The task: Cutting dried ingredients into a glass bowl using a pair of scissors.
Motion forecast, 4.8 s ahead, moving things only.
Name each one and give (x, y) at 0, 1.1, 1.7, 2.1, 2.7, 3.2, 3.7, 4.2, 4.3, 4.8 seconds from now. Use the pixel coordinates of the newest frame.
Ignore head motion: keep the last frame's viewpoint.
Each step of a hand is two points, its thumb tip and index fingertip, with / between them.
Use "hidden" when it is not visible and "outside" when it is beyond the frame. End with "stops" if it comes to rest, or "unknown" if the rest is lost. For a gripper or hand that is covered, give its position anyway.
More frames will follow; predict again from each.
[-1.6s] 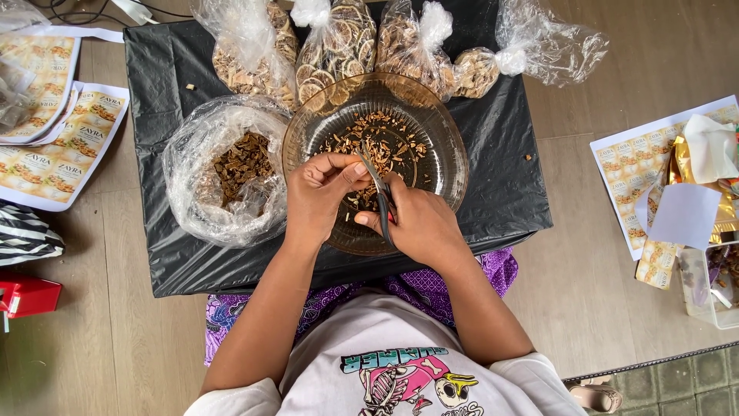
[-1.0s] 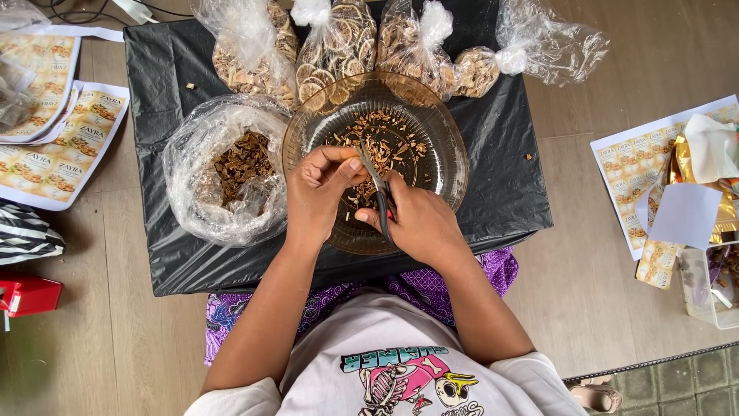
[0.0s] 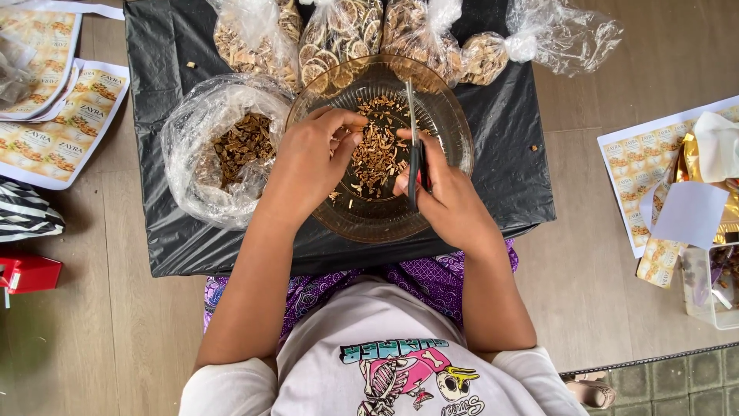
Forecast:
black and red scissors: (415, 148) (419, 143) (412, 141) (388, 159) (385, 169) (395, 158) (392, 157) stops
left hand: (355, 138)/(364, 122) (335, 138)/(346, 133) (360, 131)/(361, 133) (361, 134)/(360, 126) (365, 143)/(353, 120) (368, 147)/(380, 134) (225, 136)/(240, 128) (252, 143)/(247, 125) (251, 143)/(250, 131) (237, 138)/(243, 140)
right hand: (400, 178)/(400, 134) (401, 163)/(402, 147) (394, 163)/(401, 148) (380, 187)/(395, 162) (376, 197)/(394, 168) (380, 181)/(396, 158) (376, 183)/(396, 159) (375, 186)/(394, 163) stops

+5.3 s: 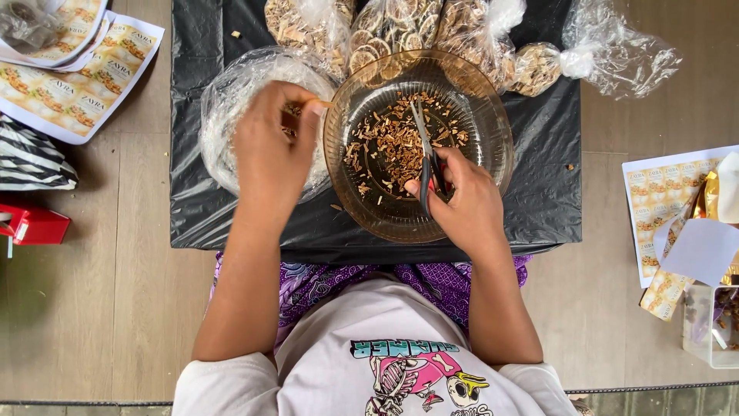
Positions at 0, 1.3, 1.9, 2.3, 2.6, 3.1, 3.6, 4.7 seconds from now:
black and red scissors: (427, 154) (422, 174) stops
small dried brown piece: (324, 104) (411, 147) stops
left hand: (306, 100)/(309, 101) (404, 138)/(399, 141) (404, 139)/(399, 143) (404, 142)/(400, 145) (402, 141)/(397, 145) (409, 141)/(406, 144) (409, 139)/(409, 141) (410, 135)/(410, 140)
right hand: (410, 182)/(431, 162) (408, 205)/(420, 179) (413, 197)/(422, 179) (410, 202)/(423, 178) (409, 201)/(422, 186) (407, 201)/(424, 172) (406, 203)/(424, 175) (408, 199)/(425, 179)

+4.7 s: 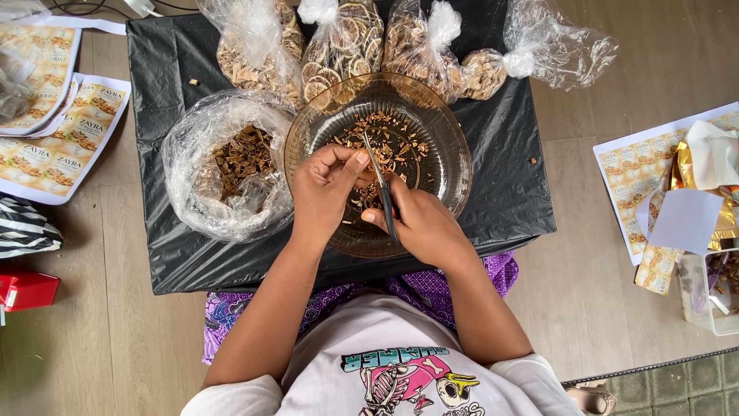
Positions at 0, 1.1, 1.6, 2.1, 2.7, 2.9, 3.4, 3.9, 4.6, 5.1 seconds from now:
left hand: (363, 153)/(365, 157) (363, 151)/(364, 153) (364, 153)/(365, 154) (358, 150)/(361, 142) (236, 153)/(246, 134) (244, 147)/(252, 128) (248, 139)/(256, 136) (346, 154)/(344, 143) (362, 159)/(360, 153) (361, 159)/(361, 153)

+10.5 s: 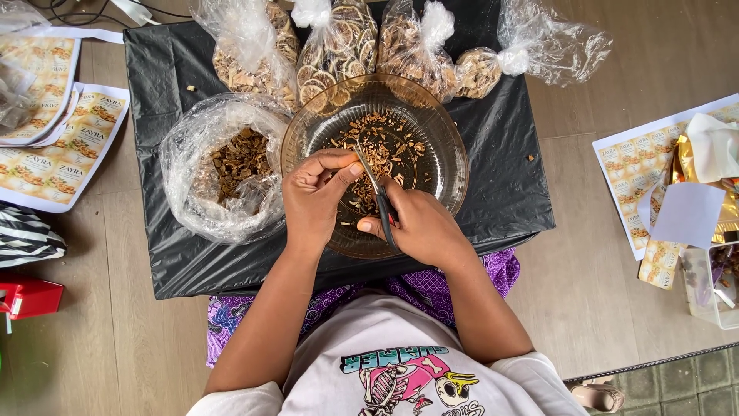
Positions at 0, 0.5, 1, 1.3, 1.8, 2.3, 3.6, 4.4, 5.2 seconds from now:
small dried brown piece: hidden hidden hidden hidden hidden hidden (331, 154) (362, 162) (358, 163)
left hand: (360, 165)/(353, 158) (360, 164)/(353, 155) (361, 163)/(356, 156) (360, 160)/(355, 154) (359, 160)/(353, 154) (347, 154)/(349, 143) (323, 157)/(323, 153) (360, 167)/(357, 161) (356, 164)/(356, 159)

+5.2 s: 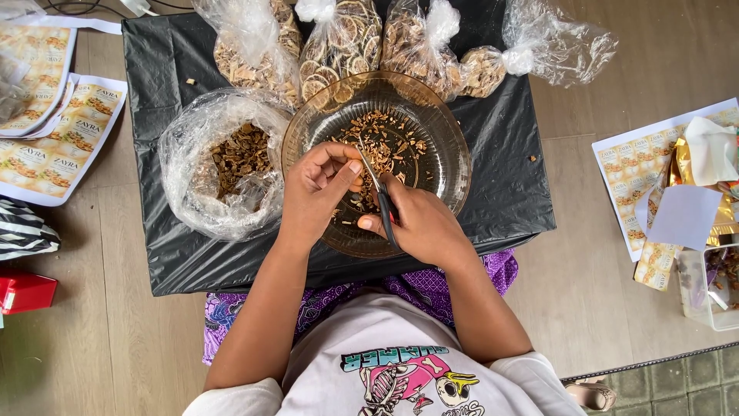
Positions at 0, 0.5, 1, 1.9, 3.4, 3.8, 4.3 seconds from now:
left hand: (360, 163)/(360, 158) (360, 164)/(356, 158) (361, 167)/(357, 161) (356, 162)/(346, 155) (356, 161)/(351, 157) (355, 163)/(339, 156) (351, 161)/(331, 170)
right hand: (368, 220)/(383, 191) (367, 219)/(383, 191) (373, 217)/(384, 198) (369, 224)/(386, 211) (368, 223)/(385, 209) (369, 221)/(384, 208) (369, 221)/(387, 217)

